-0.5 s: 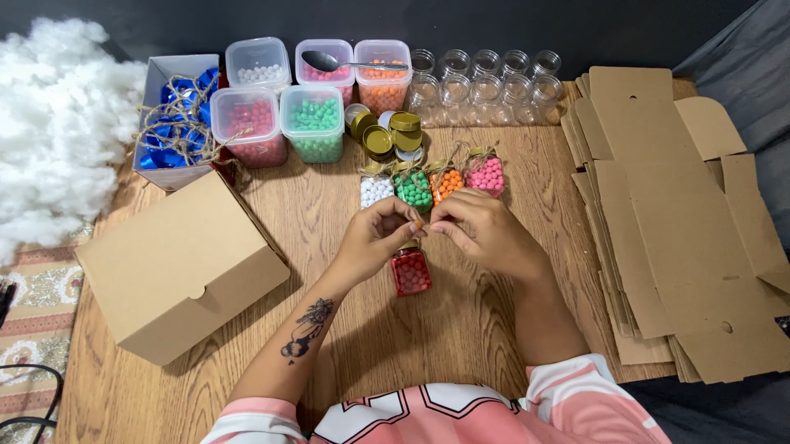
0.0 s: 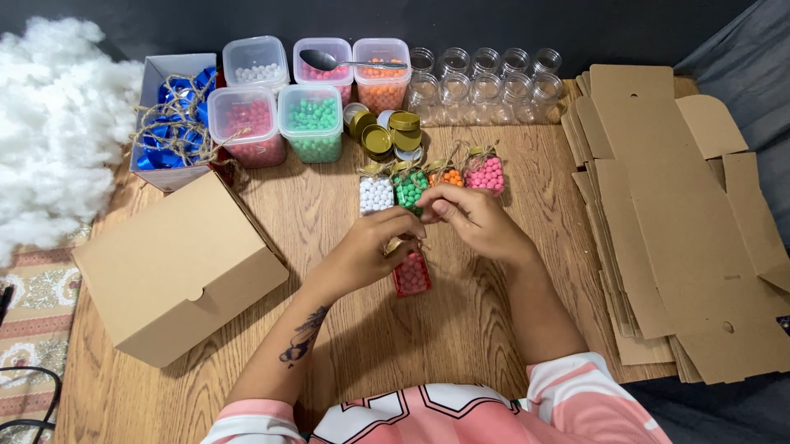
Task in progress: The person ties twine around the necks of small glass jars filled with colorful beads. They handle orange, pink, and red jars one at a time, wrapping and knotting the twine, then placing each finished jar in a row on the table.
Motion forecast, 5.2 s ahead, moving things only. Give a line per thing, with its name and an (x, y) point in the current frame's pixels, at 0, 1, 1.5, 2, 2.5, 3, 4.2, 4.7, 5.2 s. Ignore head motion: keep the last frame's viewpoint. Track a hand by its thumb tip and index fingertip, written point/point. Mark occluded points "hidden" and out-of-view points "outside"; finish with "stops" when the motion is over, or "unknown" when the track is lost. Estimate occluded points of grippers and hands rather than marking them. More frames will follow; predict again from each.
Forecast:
glass jar of red beads: (411, 271) (411, 271) (411, 271) (402, 266) (406, 264) (405, 271) (408, 274) (407, 269) (393, 268)
piece of jute twine: (417, 227) (408, 249) (401, 249) (399, 250) (402, 251) (402, 255) (402, 252) (401, 250) (394, 252)
left hand: (410, 243)/(421, 237) (354, 260)/(356, 263) (322, 276)/(334, 254) (375, 260)/(376, 247) (368, 262)/(369, 268) (394, 252)/(398, 261) (407, 269)/(410, 252) (402, 259)/(408, 253) (388, 250)/(390, 258)
right hand: (434, 203)/(417, 205) (472, 233)/(460, 202) (472, 232)/(462, 222) (413, 252)/(414, 235) (416, 247)/(418, 244) (413, 246)/(412, 249) (398, 251)/(414, 214) (408, 246)/(415, 215) (403, 247)/(424, 213)

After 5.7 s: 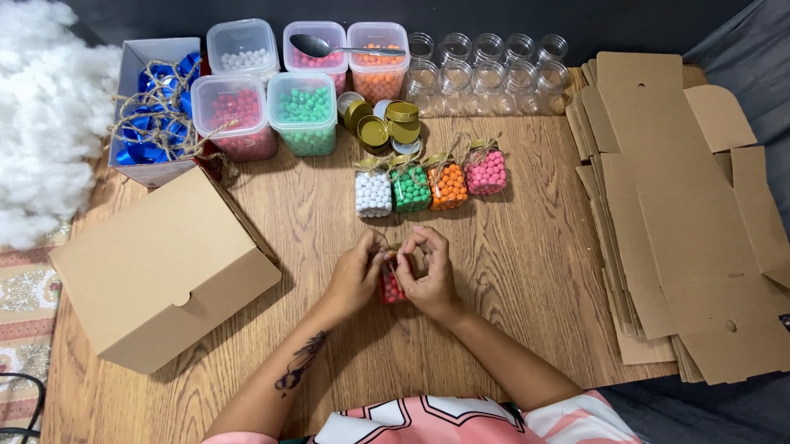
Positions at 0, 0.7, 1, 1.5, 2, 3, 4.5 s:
piece of jute twine: (391, 255) (392, 247) (393, 247) (390, 241) (394, 242) (392, 248) (379, 244)
left hand: (384, 256)/(385, 252) (389, 252)/(387, 246) (392, 252)/(394, 246) (381, 249)/(382, 242) (386, 249)/(385, 254) (381, 251)/(380, 261) (361, 246)/(363, 233)
right hand: (402, 255)/(418, 228) (393, 266)/(415, 204) (385, 281)/(405, 210) (385, 277)/(402, 214) (401, 243)/(404, 209) (408, 237)/(418, 209) (378, 293)/(376, 257)

